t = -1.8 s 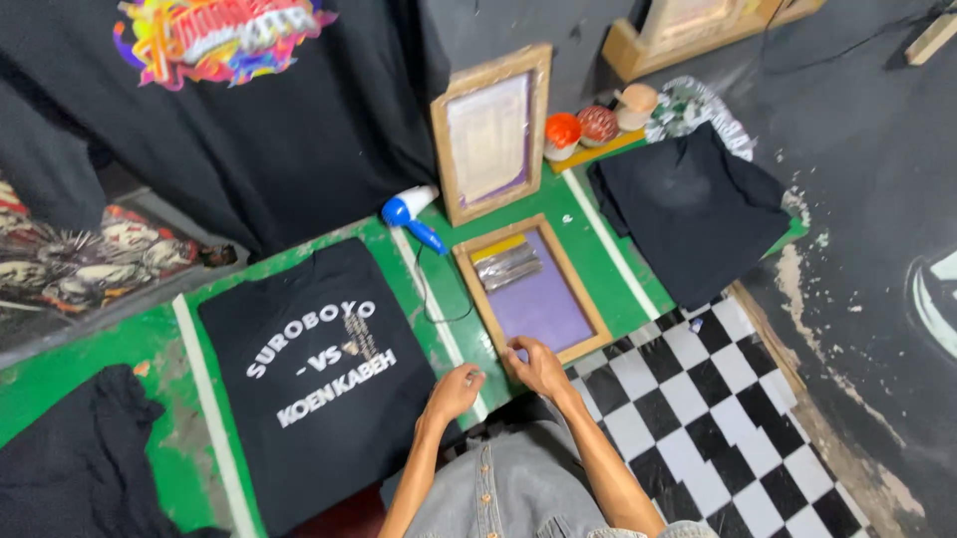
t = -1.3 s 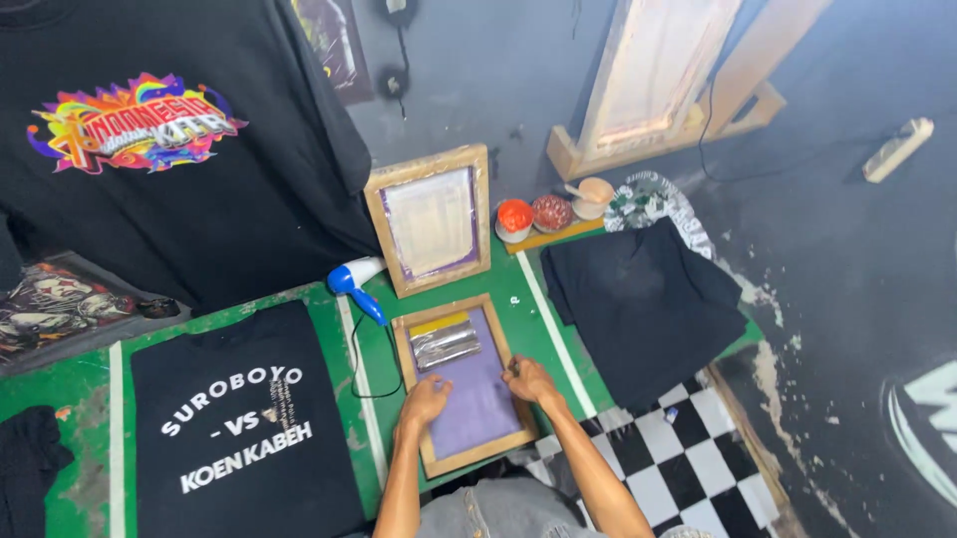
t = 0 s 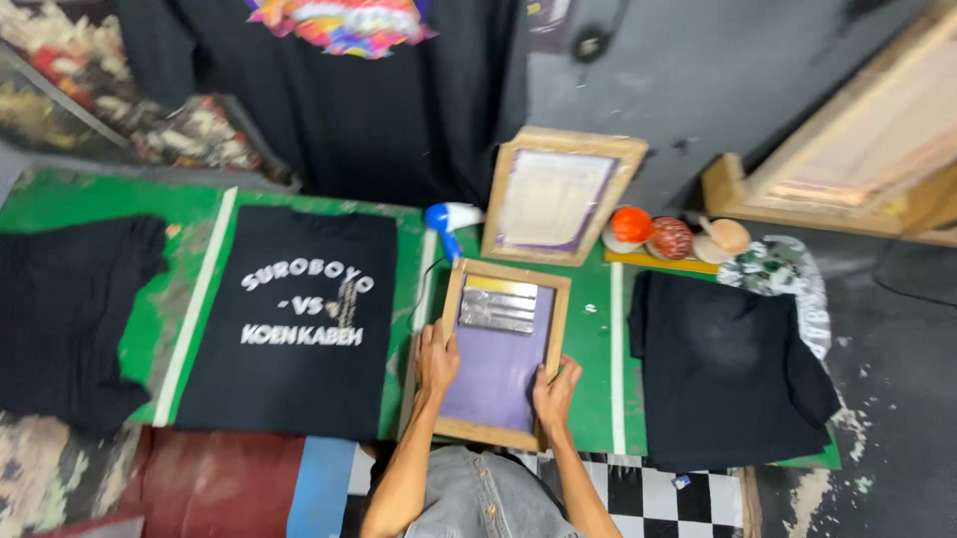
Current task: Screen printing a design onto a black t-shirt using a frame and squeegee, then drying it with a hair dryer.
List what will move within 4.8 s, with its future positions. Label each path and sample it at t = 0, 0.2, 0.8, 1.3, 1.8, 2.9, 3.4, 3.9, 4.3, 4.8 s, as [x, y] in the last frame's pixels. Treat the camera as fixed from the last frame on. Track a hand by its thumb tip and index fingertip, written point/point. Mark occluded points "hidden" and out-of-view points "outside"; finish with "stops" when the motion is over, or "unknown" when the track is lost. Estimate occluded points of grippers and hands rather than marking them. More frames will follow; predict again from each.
wooden frame with purple screen: [501, 354] [459, 347] [296, 334] [290, 316] [289, 310] [291, 297] [290, 298] stops
metal squeegee with yellow blade: [498, 305] [457, 298] [292, 285] [285, 273] [285, 267] [306, 265] [314, 260] [266, 347] [287, 328] [298, 257]
left hand: [454, 337]/[443, 323] [420, 331]/[407, 319] [269, 323]/[258, 312] [267, 308]/[258, 297] [266, 303]/[257, 291] [310, 291]/[322, 260] [320, 275]/[325, 257] [279, 369]/[287, 346] [298, 342]/[298, 338] [304, 262]/[310, 254]
right hand: [540, 367]/[556, 360] [505, 360]/[523, 351] [352, 340]/[368, 328] [334, 323]/[355, 315] [333, 319]/[354, 313] [343, 312]/[358, 293] [341, 314]/[355, 292] [340, 315]/[350, 295] stops

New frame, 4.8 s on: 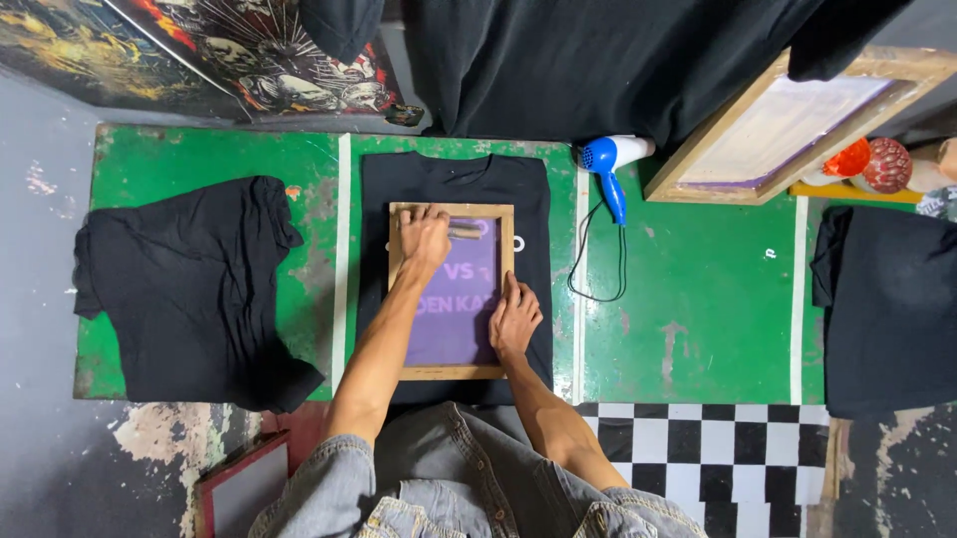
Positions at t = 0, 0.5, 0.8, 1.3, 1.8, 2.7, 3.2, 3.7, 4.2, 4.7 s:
metal squeegee with yellow blade: [441, 229] [441, 353] [440, 323] [439, 226] [436, 353] [440, 245] [431, 360] [441, 229] [438, 307] [438, 322]
left hand: [440, 231]/[442, 220] [441, 360]/[440, 339] [442, 333]/[437, 323] [441, 237]/[439, 219] [435, 368]/[438, 340] [445, 279]/[444, 258] [430, 369]/[435, 355] [445, 240]/[442, 233] [443, 319]/[440, 303] [441, 334]/[436, 325]

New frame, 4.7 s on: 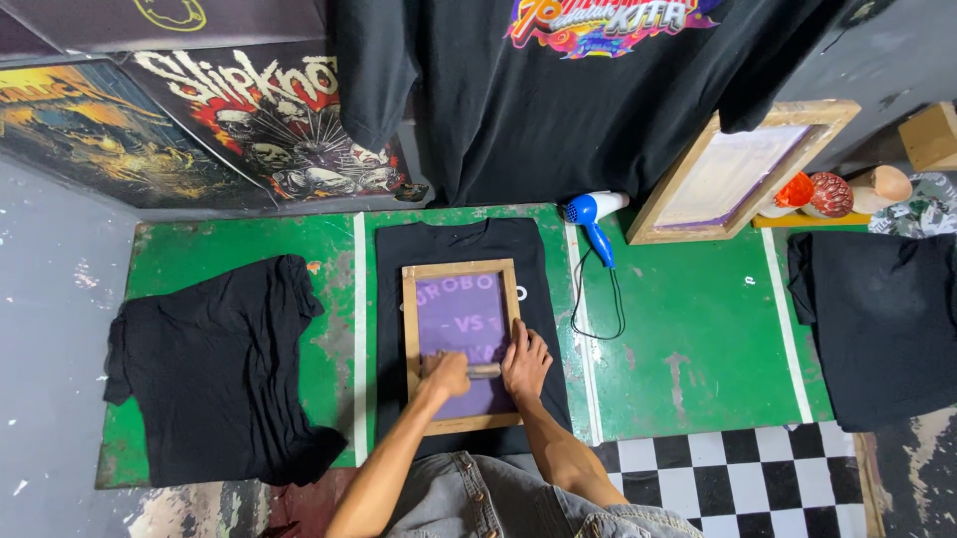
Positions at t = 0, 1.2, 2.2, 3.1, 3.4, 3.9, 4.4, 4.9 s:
metal squeegee with yellow blade: [461, 369] [453, 310] [449, 312] [439, 306] [443, 305] [448, 301] [452, 303] [450, 292]
left hand: [464, 381]/[457, 374] [455, 399]/[446, 377] [445, 424]/[444, 407] [434, 426]/[436, 410] [445, 419]/[432, 398] [435, 421]/[436, 423] [442, 328]/[465, 293] [463, 309]/[465, 278]
right hand: [512, 343]/[518, 317] [504, 344]/[513, 319] [522, 425]/[513, 407] [504, 401]/[517, 361] [514, 393]/[525, 363] [503, 379]/[525, 357] [509, 347]/[520, 337] [508, 345]/[517, 335]

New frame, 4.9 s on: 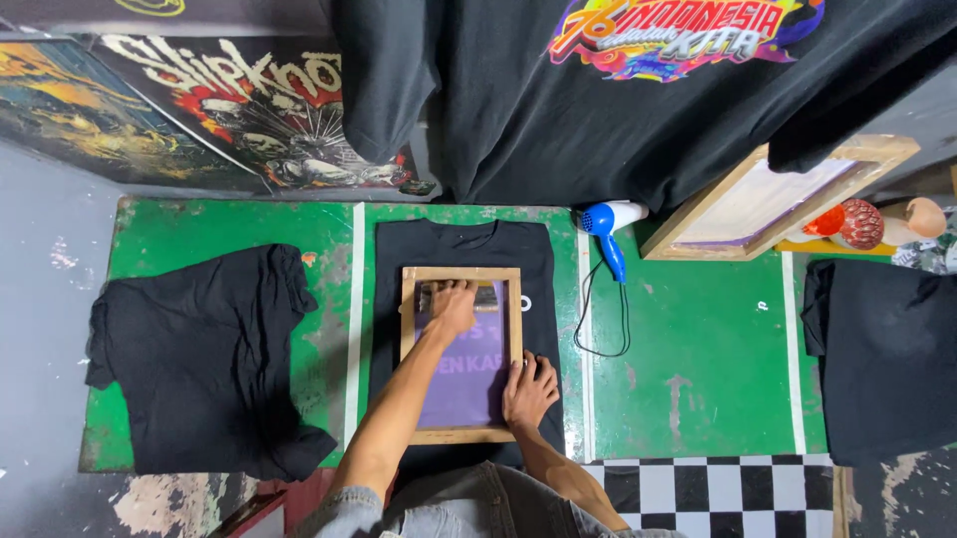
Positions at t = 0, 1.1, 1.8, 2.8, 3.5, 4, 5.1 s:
metal squeegee with yellow blade: [458, 296] [460, 301] [455, 408] [451, 378] [461, 324] [456, 354] [457, 305]
left hand: [469, 313]/[473, 280] [471, 316]/[470, 309] [464, 422]/[466, 396] [464, 394]/[463, 366] [473, 340]/[468, 331] [470, 366]/[469, 338] [473, 319]/[474, 292]

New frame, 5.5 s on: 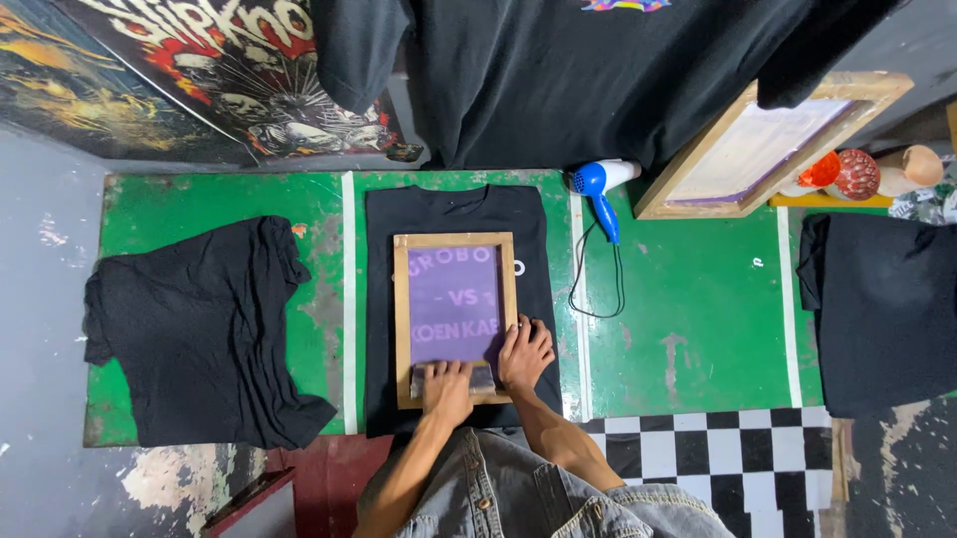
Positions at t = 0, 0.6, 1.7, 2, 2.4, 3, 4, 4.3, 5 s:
metal squeegee with yellow blade: [453, 380] [446, 286] [444, 285] [444, 285] [436, 285] [433, 284] [434, 272] stops
left hand: [466, 396]/[468, 362] [462, 299]/[463, 284] [444, 372]/[451, 337] [448, 387]/[443, 365] [420, 401]/[428, 392] [416, 408]/[426, 390] [411, 413]/[423, 394] [415, 405]/[427, 393] [424, 331]/[426, 307]
right hand: [514, 326]/[521, 314] [514, 323]/[520, 312] [512, 329]/[519, 317] [509, 339]/[522, 321] [489, 396]/[495, 363] [502, 373]/[509, 350] [506, 383]/[520, 354] [504, 383]/[516, 359] [512, 320]/[527, 310]

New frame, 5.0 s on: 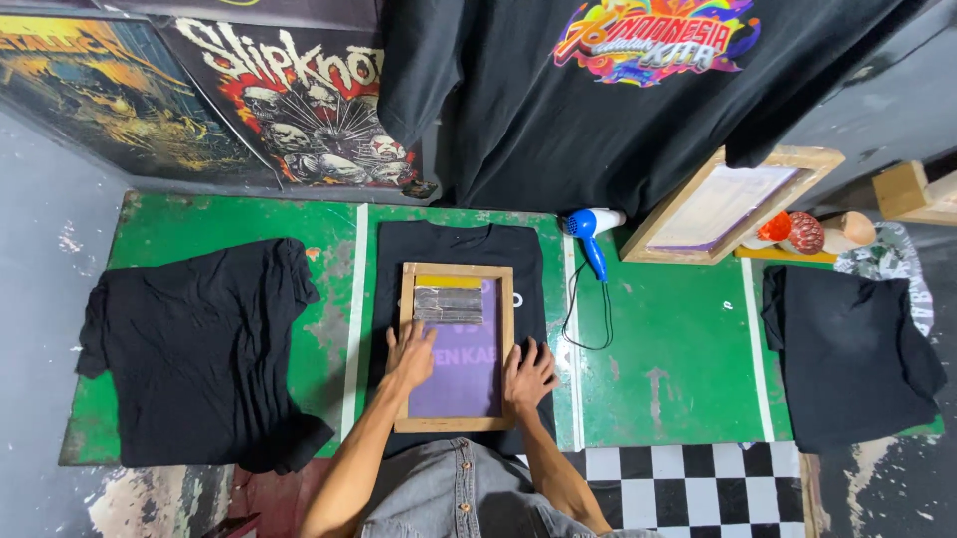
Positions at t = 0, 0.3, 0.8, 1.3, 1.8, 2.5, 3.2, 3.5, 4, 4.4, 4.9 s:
metal squeegee with yellow blade: [449, 299] [448, 306] [466, 304] [463, 293] [458, 391] [462, 280] [457, 378] [457, 293] [450, 376] [446, 381] [452, 289]
left hand: [430, 355]/[433, 332] [429, 328]/[447, 294] [452, 328]/[472, 288] [468, 302]/[466, 285] [464, 402]/[463, 384] [464, 292]/[464, 286] [449, 382]/[456, 385] [460, 302]/[459, 304] [459, 388]/[456, 367] [453, 391]/[445, 382] [455, 299]/[453, 296]

